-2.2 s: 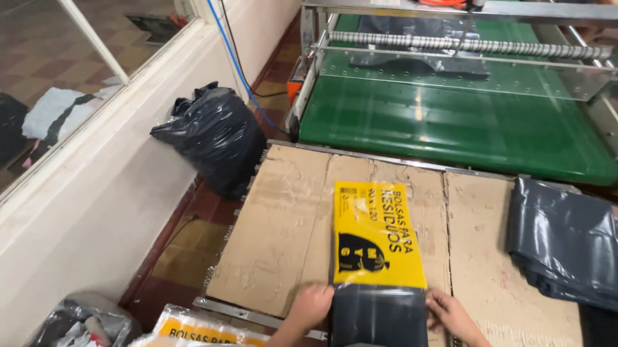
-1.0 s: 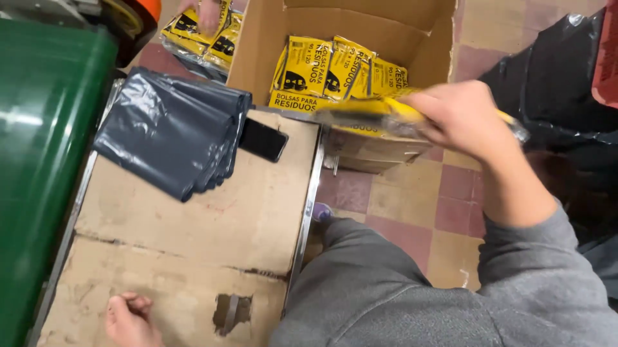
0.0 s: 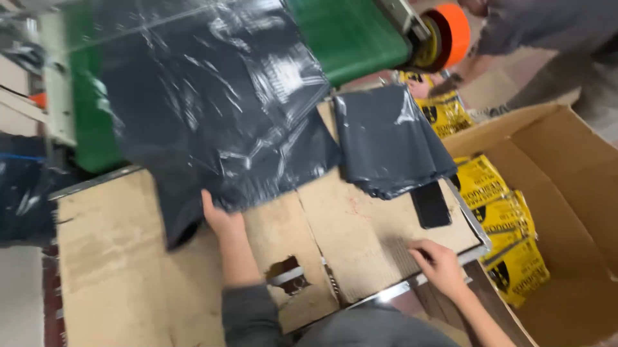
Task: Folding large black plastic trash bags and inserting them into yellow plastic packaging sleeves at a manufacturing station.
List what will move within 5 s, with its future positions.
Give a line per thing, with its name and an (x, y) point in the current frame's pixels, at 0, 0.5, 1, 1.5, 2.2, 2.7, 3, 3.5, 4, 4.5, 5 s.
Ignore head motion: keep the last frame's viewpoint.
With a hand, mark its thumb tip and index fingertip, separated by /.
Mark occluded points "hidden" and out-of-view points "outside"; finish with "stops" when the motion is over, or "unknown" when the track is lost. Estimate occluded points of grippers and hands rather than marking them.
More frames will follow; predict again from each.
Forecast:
black plastic trash bag: (217, 106) (203, 213) (213, 158) (236, 155) (238, 213) (256, 213) (265, 219) (265, 247) (265, 258) (244, 245) (234, 251)
left hand: (200, 189)/(209, 174) (41, 305)/(58, 287) (28, 132)/(37, 110) (116, 273)/(110, 280) (135, 283)/(110, 268) (217, 204)/(198, 182) (214, 192)/(202, 174) (76, 209)/(126, 199) (119, 227)/(97, 210) (85, 284)/(78, 274) (134, 346)/(125, 321)
right hand: (412, 250)/(411, 242) (328, 242)/(329, 230) (330, 160)/(333, 160) (346, 208)/(355, 199) (299, 202)/(310, 179) (298, 105)/(301, 78) (310, 119)/(327, 98) (319, 148)/(318, 140) (315, 153)/(308, 147) (316, 188)/(313, 183) (302, 261)/(300, 244)

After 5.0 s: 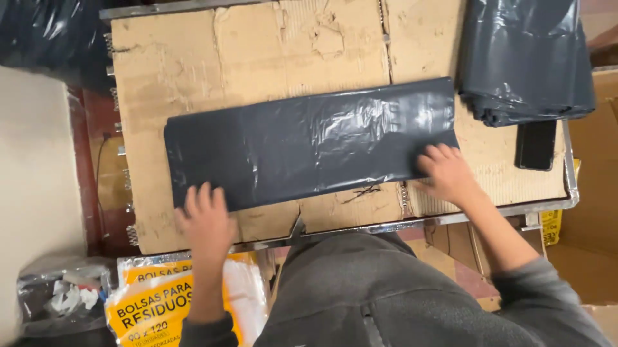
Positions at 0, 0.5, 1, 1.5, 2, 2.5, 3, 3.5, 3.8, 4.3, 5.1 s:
black plastic trash bag: (314, 145) (325, 144) (348, 144) (410, 129) (386, 157) (319, 150) (321, 141) (317, 152) (372, 160) (408, 193) (315, 182)
yellow printed packaging sleeve: hidden hidden hidden hidden hidden outside (170, 306) (187, 309) (149, 221) (308, 87) (251, 75)
yellow printed packaging sleeve: hidden hidden hidden hidden hidden hidden hidden hidden (223, 266) (256, 284) hidden
left hand: (230, 208)/(224, 184) (249, 170)/(218, 146) (289, 219)/(284, 213) (337, 132)/(336, 139) (369, 115)/(348, 102) (262, 224)/(249, 221) (228, 291)/(223, 292) (123, 337)/(124, 332) (169, 193)/(162, 190) (305, 124)/(303, 119) (242, 145)/(236, 144)
right hand: (414, 175)/(418, 158) (395, 141)/(410, 110) (321, 215)/(313, 185) (426, 170)/(405, 168) (454, 154)/(463, 140) (363, 110)/(364, 102) (352, 129)/(363, 121) (354, 129)/(348, 110) (425, 149)/(420, 132) (471, 179)/(465, 170) (344, 214)/(343, 213)

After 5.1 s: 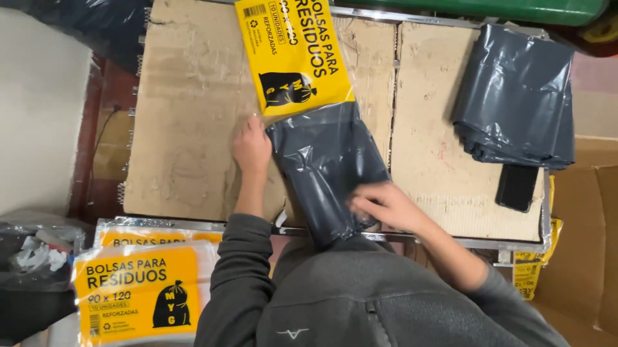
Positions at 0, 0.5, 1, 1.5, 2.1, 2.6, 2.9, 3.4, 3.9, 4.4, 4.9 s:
black plastic trash bag: (330, 172) (322, 167) (345, 202) (492, 302) outside hidden hidden hidden hidden hidden hidden
yellow printed packaging sleeve: (295, 56) (284, 54) (351, 125) (522, 281) outside hidden hidden hidden hidden hidden hidden
black plastic trash bag: hidden hidden hidden hidden hidden outside outside (307, 64) (321, 98) (340, 50) (314, 97)
left hand: (263, 127)/(257, 125) (259, 133)/(256, 136) (294, 197)/(290, 197) (409, 302)/(410, 305) (363, 52)/(362, 60) (313, 16)/(322, 23) outside (213, 167)/(230, 146) unknown
right hand: (352, 206)/(351, 206) (357, 106)/(361, 106) (397, 183)/(396, 187) (514, 320)/(530, 285) outside (476, 231)/(477, 231) (447, 236)/(447, 233) (451, 151)/(501, 133) (485, 187)/(482, 188) (457, 134)/(462, 127) (432, 194)/(438, 200)

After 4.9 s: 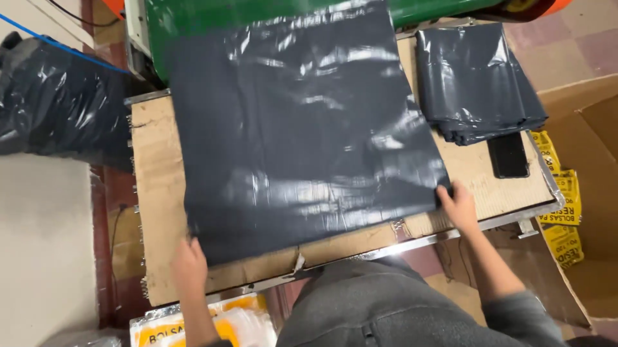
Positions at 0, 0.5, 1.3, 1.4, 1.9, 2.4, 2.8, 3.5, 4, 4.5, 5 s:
black plastic trash bag: (304, 135) (297, 154) (305, 129) (307, 144) (314, 161) (298, 142) (294, 158) (302, 180) (324, 148) (374, 166) (397, 140)
left hand: (196, 240)/(190, 245) (277, 156)/(259, 135) (163, 107)/(201, 107) (150, 120)/(190, 114) (203, 139)/(191, 117) (185, 176)/(178, 164) (250, 218)/(236, 191) (286, 171)/(264, 148) (257, 222)/(248, 210) (315, 153)/(323, 173) (340, 146)/(326, 146)
right hand: (438, 186)/(447, 190) (342, 146)/(341, 123) (392, 58)/(391, 48) (400, 78)/(399, 70) (391, 78)/(383, 71) (418, 105)/(417, 100) (365, 182)/(365, 160) (300, 163)/(308, 132) (308, 210)/(300, 175) (385, 192)/(374, 194) (434, 154)/(423, 153)

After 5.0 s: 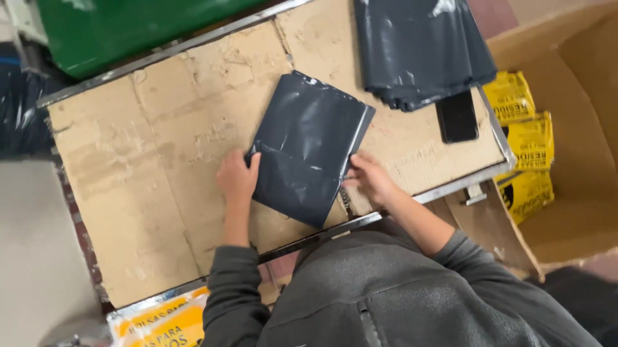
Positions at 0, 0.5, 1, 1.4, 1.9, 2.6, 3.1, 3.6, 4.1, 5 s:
black plastic trash bag: (311, 147) (271, 183) (267, 156) (282, 156) (272, 175) (330, 196) (347, 182) (282, 182) (212, 212) (263, 237)
yellow printed packaging sleeve: (169, 333) (169, 333) outside outside outside (147, 204) (114, 175) (113, 192) (98, 151) (210, 175)
left hand: (258, 153)/(244, 154) (242, 176)/(230, 171) outside outside outside (208, 176)/(207, 174) (184, 188)/(179, 174) (196, 221)/(178, 210) (141, 219)/(129, 211) (223, 266)/(216, 269)
right hand: (352, 159)/(344, 156) (286, 138)/(280, 121) (291, 141)/(297, 128) (311, 147)/(313, 141) (308, 161)/(303, 149) (380, 178)/(373, 168) (394, 166)/(387, 153) (322, 168)/(317, 159) (257, 197)/(265, 195) (303, 207)/(308, 205)

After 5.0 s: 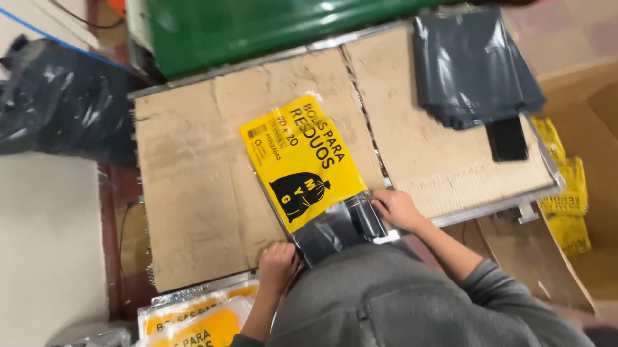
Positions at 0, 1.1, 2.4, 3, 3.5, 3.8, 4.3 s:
black plastic trash bag: (336, 231) outside hidden hidden hidden hidden hidden
yellow printed packaging sleeve: (301, 164) outside hidden hidden hidden hidden hidden
black plastic trash bag: hidden (354, 159) (354, 159) (354, 159) (334, 164) (319, 153) (335, 139)
left hand: (297, 258)/(291, 260) (290, 76)/(307, 73) (462, 265)/(464, 261) (442, 264)/(437, 262) (379, 269)/(369, 266) (369, 249)/(368, 254) (325, 227)/(356, 225)
right hand: (374, 204)/(379, 204) outside (340, 230)/(342, 223) (337, 231)/(341, 227) (422, 159)/(439, 154) (415, 137)/(433, 138) (446, 171)/(444, 157)

